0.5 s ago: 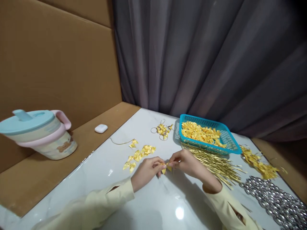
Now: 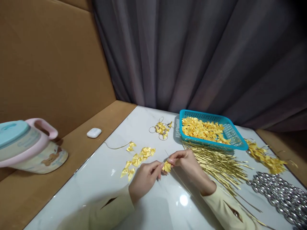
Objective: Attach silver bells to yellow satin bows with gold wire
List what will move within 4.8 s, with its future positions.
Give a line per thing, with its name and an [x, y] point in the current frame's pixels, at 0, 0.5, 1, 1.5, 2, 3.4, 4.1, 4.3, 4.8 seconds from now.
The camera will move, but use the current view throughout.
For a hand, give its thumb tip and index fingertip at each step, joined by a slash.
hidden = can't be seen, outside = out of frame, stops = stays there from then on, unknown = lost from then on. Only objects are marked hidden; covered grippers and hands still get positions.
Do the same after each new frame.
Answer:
yellow satin bow: [131, 147] [131, 147] [131, 147] [131, 147] [157, 159] [208, 149] [204, 157] [208, 166] [207, 164]
yellow satin bow: [166, 167] [171, 169] [173, 166] hidden hidden hidden hidden hidden hidden
needle with gold wire thread: [174, 167] [181, 177] [198, 179] [229, 151] [197, 170] [224, 189] [231, 190] [228, 188] [221, 195]
left hand: [163, 165]/[163, 178] [166, 163]/[168, 175] [174, 163]/[171, 171] [128, 156]/[125, 158] [159, 158]/[156, 160] [206, 155]/[207, 170] [205, 155]/[204, 155] [207, 162]/[207, 164] [213, 166]/[210, 168]
right hand: [168, 159]/[168, 164] [172, 162]/[174, 165] [196, 168]/[195, 173] [244, 153]/[238, 147] [201, 168]/[199, 173] [228, 170]/[212, 163] [236, 174]/[231, 180] [232, 175]/[225, 179] [225, 172]/[216, 174]

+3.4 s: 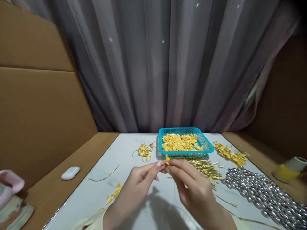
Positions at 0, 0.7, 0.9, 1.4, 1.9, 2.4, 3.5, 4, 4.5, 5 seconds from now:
yellow satin bow: [167, 160] [165, 168] [167, 174] [166, 174] [167, 172] [174, 179] [178, 184] [178, 186] [179, 188] [180, 185]
needle with gold wire thread: [174, 188] [177, 187] [175, 186] [171, 193] [185, 189] [190, 196] [189, 203] stops
left hand: [161, 165]/[166, 178] [162, 165]/[165, 166] [164, 171]/[166, 173] [167, 173]/[169, 176] [166, 169]/[169, 182] [173, 176]/[177, 187] [178, 181]/[182, 192] [178, 182]/[183, 193] [179, 184]/[182, 195] [180, 183]/[183, 192]
right hand: [177, 173]/[165, 170] [179, 174]/[178, 180] [175, 175]/[175, 180] [171, 174]/[169, 179] [182, 177]/[182, 186] [187, 189]/[181, 191] [192, 200]/[197, 214] [193, 201]/[198, 214] [188, 200]/[198, 222] [190, 200]/[202, 223]

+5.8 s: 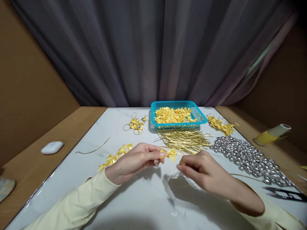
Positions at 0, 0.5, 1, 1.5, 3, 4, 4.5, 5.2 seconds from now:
yellow satin bow: [169, 155] [169, 155] [169, 156] [168, 154] [170, 154] [169, 151] [169, 147] [168, 146]
needle with gold wire thread: [178, 169] [178, 169] [177, 169] [176, 169] [177, 168] [176, 166] [183, 180] [183, 180]
left hand: [168, 156]/[167, 163] [168, 156]/[166, 163] [167, 156]/[168, 164] [166, 155]/[166, 165] [169, 154]/[169, 163] [166, 152]/[165, 161] [167, 147]/[167, 159] [166, 146]/[165, 157]
right hand: [181, 167]/[192, 180] [180, 168]/[191, 179] [178, 168]/[189, 179] [176, 165]/[188, 176] [177, 164]/[190, 174] [176, 163]/[185, 175] [175, 157]/[184, 169] [175, 158]/[181, 170]

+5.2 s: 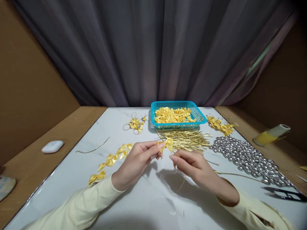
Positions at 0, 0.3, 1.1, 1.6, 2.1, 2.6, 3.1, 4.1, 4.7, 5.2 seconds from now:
yellow satin bow: [166, 145] [168, 152] [168, 157] [170, 151] [169, 152] [172, 156] [171, 152] [172, 165] [175, 159] [172, 159]
needle with gold wire thread: [181, 179] [181, 175] [180, 175] [179, 174] [182, 177] [183, 178] [184, 174] [182, 180] [173, 174] [174, 173]
left hand: [164, 145]/[163, 157] [165, 151]/[160, 163] [166, 157]/[161, 169] [168, 153]/[163, 169] [167, 155]/[170, 165] [171, 160]/[174, 168] [165, 158]/[176, 157] [173, 164]/[174, 165] [169, 158]/[169, 159] [175, 164]/[178, 166]
right hand: [173, 158]/[179, 170] [175, 162]/[187, 173] [177, 167]/[186, 179] [176, 163]/[186, 176] [176, 163]/[182, 176] [179, 163]/[181, 174] [177, 159]/[177, 166] [173, 172]/[178, 178] [175, 151]/[173, 166] [173, 153]/[174, 168]

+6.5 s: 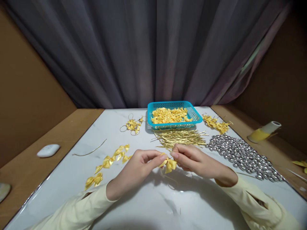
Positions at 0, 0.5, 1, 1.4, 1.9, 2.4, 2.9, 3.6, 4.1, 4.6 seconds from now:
yellow satin bow: [168, 164] [165, 161] [167, 163] [165, 159] [164, 162] [167, 166] [164, 172] [156, 186] [171, 190] [209, 157]
needle with gold wire thread: [168, 177] [165, 175] [162, 179] [163, 172] [184, 145] [189, 145] [190, 148] [192, 155] [203, 164] [208, 165]
left hand: [166, 158]/[169, 168] [165, 154]/[163, 167] [166, 158]/[162, 169] [164, 153]/[163, 165] [165, 155]/[163, 168] [168, 159]/[164, 175] [165, 163]/[160, 180] [160, 179]/[155, 192] [173, 184]/[173, 195] [213, 154]/[211, 157]
right hand: [173, 156]/[178, 165] [176, 147]/[183, 157] [168, 151]/[174, 162] [176, 141]/[184, 151] [202, 122]/[209, 129] [225, 112]/[220, 111] unknown

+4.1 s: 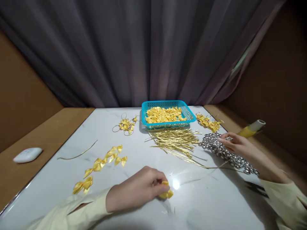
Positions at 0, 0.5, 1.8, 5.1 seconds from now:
yellow satin bow: [166, 192] [203, 156] [206, 152] [137, 157]
small silver bell: hidden hidden [203, 141] [132, 164]
left hand: [168, 186]/[168, 196] [206, 153]/[204, 156] [208, 149]/[209, 153] [135, 152]/[139, 159]
right hand: [217, 141]/[222, 142] [212, 140]/[214, 144] [203, 141]/[207, 146] unknown

